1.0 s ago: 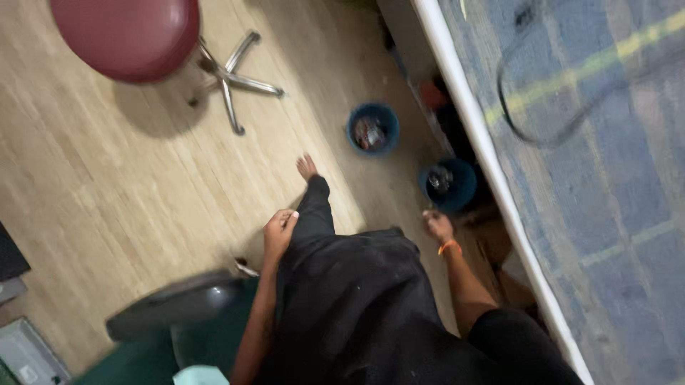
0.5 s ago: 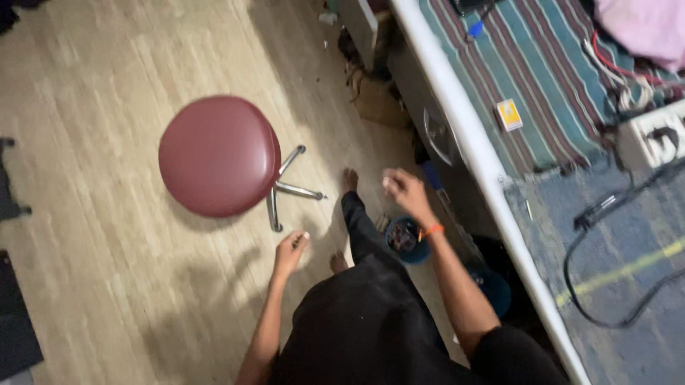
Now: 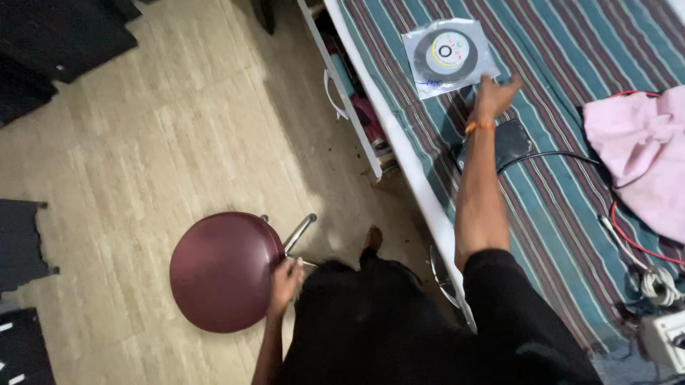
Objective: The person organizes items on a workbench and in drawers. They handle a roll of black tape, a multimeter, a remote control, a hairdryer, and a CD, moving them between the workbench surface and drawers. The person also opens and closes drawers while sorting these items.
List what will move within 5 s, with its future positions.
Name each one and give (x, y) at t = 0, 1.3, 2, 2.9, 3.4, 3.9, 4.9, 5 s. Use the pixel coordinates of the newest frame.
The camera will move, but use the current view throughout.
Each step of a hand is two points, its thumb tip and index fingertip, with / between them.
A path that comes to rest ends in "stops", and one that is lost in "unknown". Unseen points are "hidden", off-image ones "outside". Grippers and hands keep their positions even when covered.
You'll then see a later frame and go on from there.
black tape roll in clear plastic packet: (447, 56) (441, 115) (439, 110) (424, 236) outside outside outside outside
white and yellow tape roll: hidden outside outside (459, 131) outside outside outside outside
left hand: (302, 257)/(304, 260) outside outside (446, 124)/(450, 123) outside outside outside outside
right hand: (480, 60)/(513, 63) (473, 125)/(492, 133) (473, 121)/(491, 127) (403, 269)/(421, 276) outside outside outside outside

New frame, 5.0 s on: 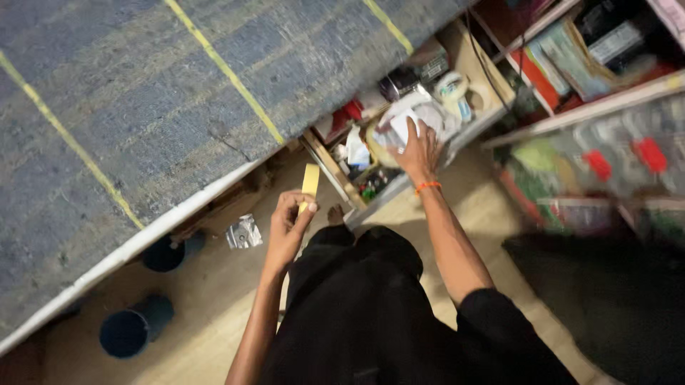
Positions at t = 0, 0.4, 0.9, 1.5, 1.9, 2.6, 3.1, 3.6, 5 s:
black tape roll in clear plastic packet: (411, 121) (405, 119) (401, 128) (434, 108) (434, 108) hidden hidden hidden hidden
white and yellow tape roll: (309, 186) (333, 191) (362, 168) (390, 135) (388, 137) hidden hidden hidden hidden
wooden drawer with grey front: (409, 123) (409, 123) (409, 123) (409, 123) (394, 132) (389, 86) (389, 86) (389, 86) hidden
left hand: (314, 206)/(313, 204) (345, 201)/(342, 199) (362, 170)/(363, 168) (367, 185)/(368, 188) (374, 199)/(378, 198) (411, 136)/(417, 136) (506, 73)/(514, 82) (476, 66)/(484, 73) outside
right hand: (388, 150)/(407, 119) (383, 147)/(393, 113) (399, 141)/(400, 108) (406, 162)/(395, 144) (407, 177)/(402, 162) (429, 132)/(425, 116) outside outside outside

